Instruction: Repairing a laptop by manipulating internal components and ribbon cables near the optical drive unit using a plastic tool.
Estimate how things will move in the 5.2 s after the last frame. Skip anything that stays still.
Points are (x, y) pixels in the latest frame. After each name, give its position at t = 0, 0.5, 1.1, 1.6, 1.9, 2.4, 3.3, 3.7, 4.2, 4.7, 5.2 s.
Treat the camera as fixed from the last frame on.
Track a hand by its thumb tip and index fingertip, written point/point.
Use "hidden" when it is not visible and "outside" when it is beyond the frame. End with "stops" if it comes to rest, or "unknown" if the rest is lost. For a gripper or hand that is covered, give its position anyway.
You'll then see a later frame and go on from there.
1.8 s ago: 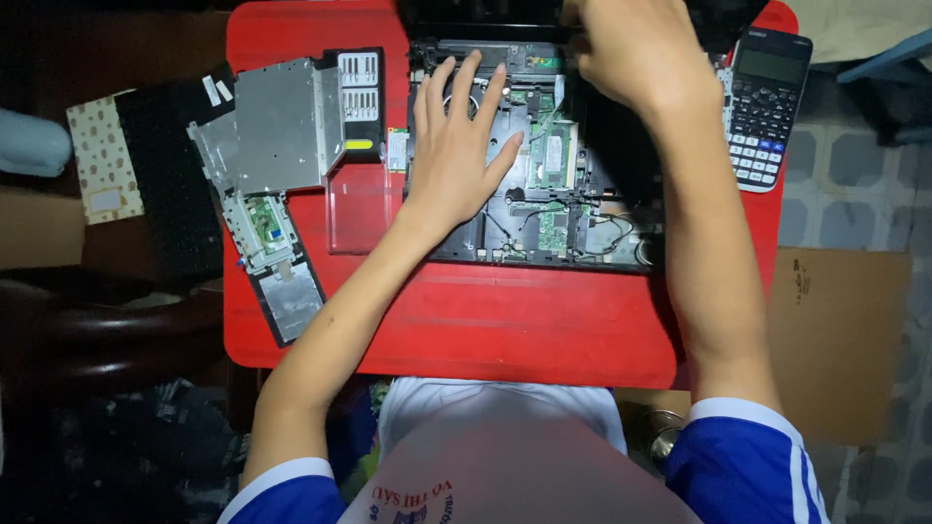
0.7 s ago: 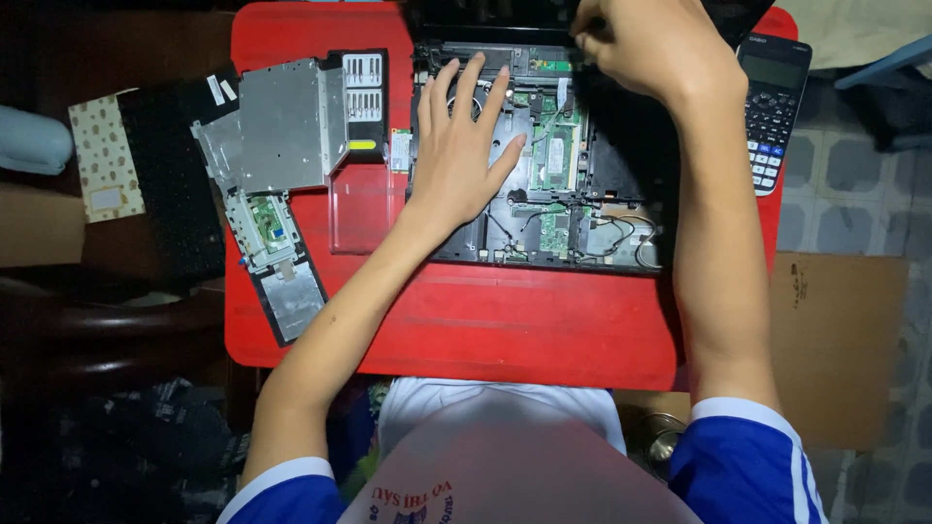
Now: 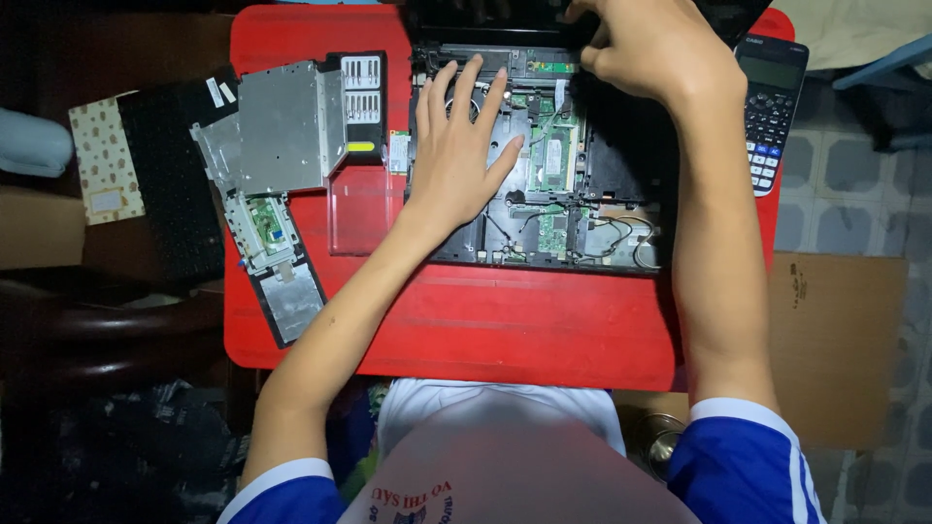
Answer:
right hand: (603, 54)/(573, 15) (603, 54)/(575, 15) (603, 54)/(576, 15) (604, 56)/(575, 14) (606, 58)/(576, 17) (605, 57)/(578, 18) (606, 50)/(586, 13) stops

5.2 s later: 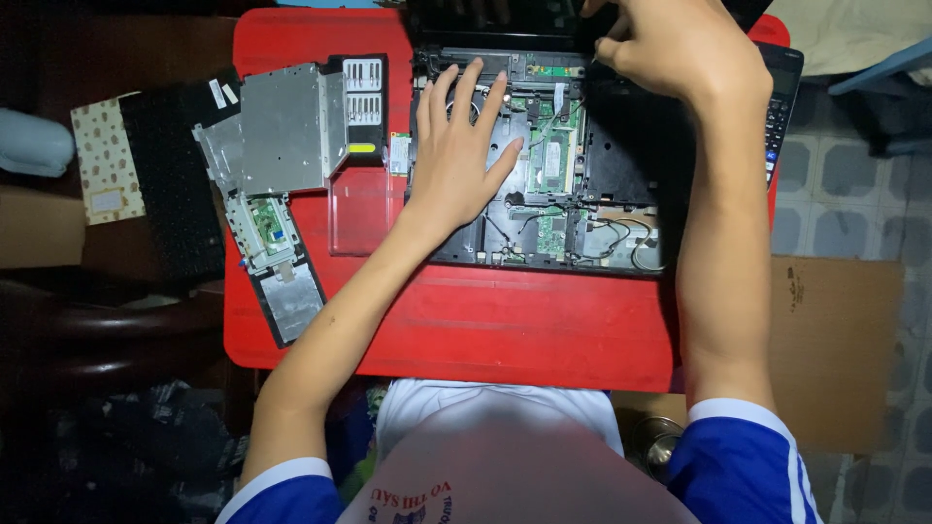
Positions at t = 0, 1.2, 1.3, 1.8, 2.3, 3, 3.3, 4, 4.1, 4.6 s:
small white-handled tool: (620, 26) (628, 24) (628, 24) (631, 23) (636, 19) (641, 16) (658, 23) (765, 36) (767, 46) (783, 83)
left hand: (518, 136)/(501, 76) (519, 136)/(502, 76) (519, 136)/(502, 76) (519, 136)/(501, 75) (519, 136)/(501, 76) (520, 136)/(502, 76) (519, 136)/(502, 76) (532, 130)/(515, 68) (536, 132)/(519, 69) (593, 138)/(581, 73)
right hand: (612, 49)/(591, 17) (617, 46)/(610, 26) (616, 46)/(606, 22) (619, 45)/(628, 46) (623, 41)/(632, 47) (628, 39)/(634, 38) (668, 9)/(690, 33) (748, 23)/(758, 39) (748, 30)/(760, 47) (767, 74)/(790, 38)

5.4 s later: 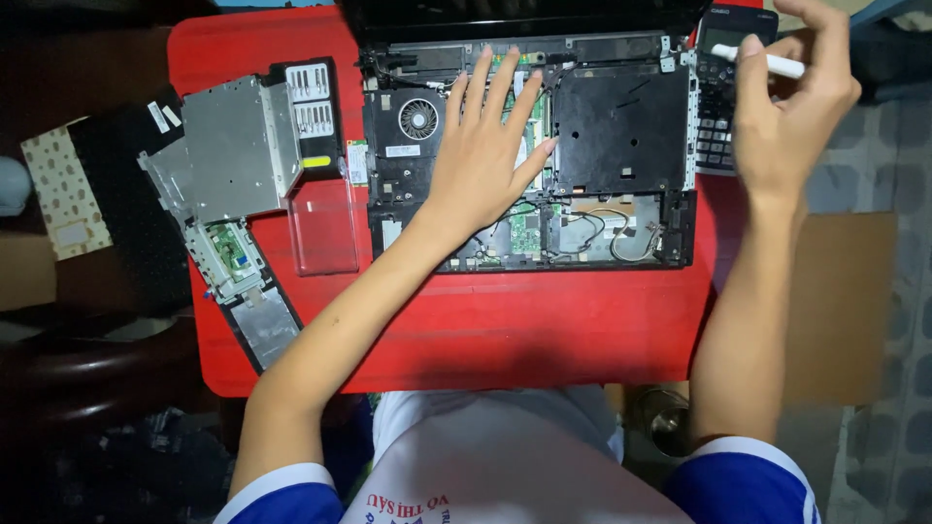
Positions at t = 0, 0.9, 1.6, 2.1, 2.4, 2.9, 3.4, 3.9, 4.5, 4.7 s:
small white-handled tool: (765, 61) (711, 36) (695, 14) (630, 8) (628, 14) (635, 14) (608, 38) (618, 17) stops
left hand: (557, 138)/(539, 74) (557, 142)/(561, 84) stops
right hand: (754, 38)/(770, 13) (697, 21)/(710, 12) (667, 10)/outside (598, 0)/(603, 12) (603, 10)/(595, 5) (606, 11)/(631, 35) (608, 11)/(641, 37) (598, 20)/(611, 19) (587, 23)/(586, 1) (589, 22)/(582, 1)

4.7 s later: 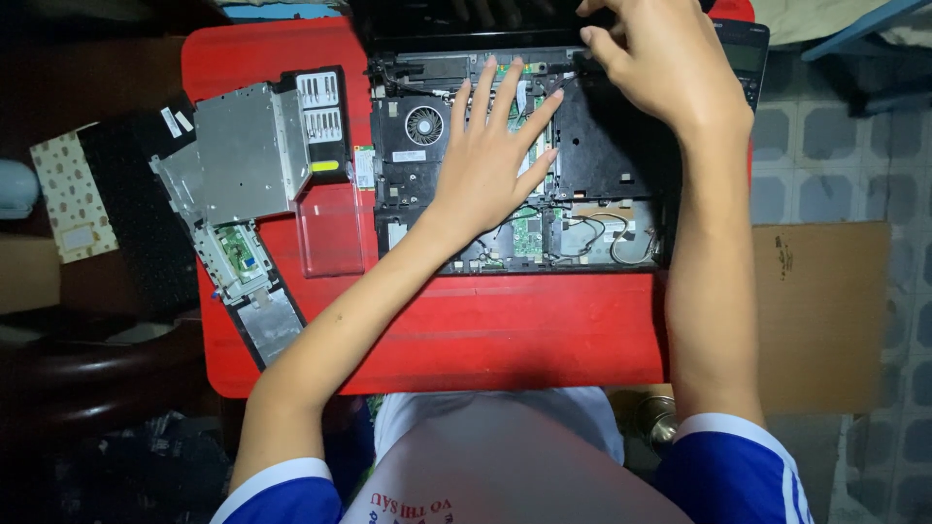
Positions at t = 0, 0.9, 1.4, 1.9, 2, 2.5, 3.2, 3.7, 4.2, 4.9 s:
small white-handled tool: (617, 31) (615, 30) (613, 32) (613, 33) (613, 32) (613, 33) (601, 36) (604, 13) (608, 25) (602, 12)
right hand: (594, 32)/(587, 12) (591, 34)/(587, 11) (599, 40)/(608, 30) (607, 43)/(608, 33) (605, 43)/(607, 30) (604, 44)/(588, 12) (593, 36)/(579, 6) (587, 18)/(610, 26) outside/(645, 20) (593, 21)/(592, 19)

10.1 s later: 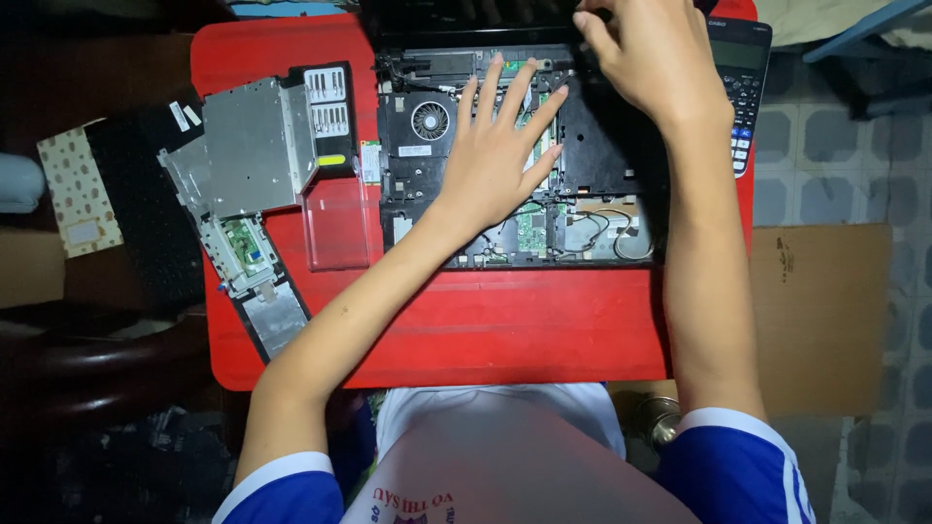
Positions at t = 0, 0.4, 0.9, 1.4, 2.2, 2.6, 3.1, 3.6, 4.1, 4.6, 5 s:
small white-handled tool: (610, 25) (605, 26) (609, 26) (608, 26) (607, 28) (609, 23) (594, 30) (578, 38) (567, 38) (566, 39) (593, 18)
left hand: (561, 145)/(563, 89) (561, 144)/(563, 89) (560, 144)/(564, 90) (561, 143)/(563, 89) (561, 144)/(564, 89) (561, 144)/(564, 88) (561, 140)/(554, 76) (561, 141)/(545, 79) (561, 140)/(542, 81) (561, 140)/(542, 83) (560, 138)/(547, 77)
right hand: (588, 20)/(589, 13) (580, 32)/(597, 19) (581, 30)/(595, 16) (581, 26)/(583, 9) (596, 40)/(603, 27) (586, 26)/(606, 30) (572, 37)/(576, 18) (574, 52)/(553, 20) (571, 56)/(543, 8) (571, 52)/(566, 29) (579, 22)/(585, 25)

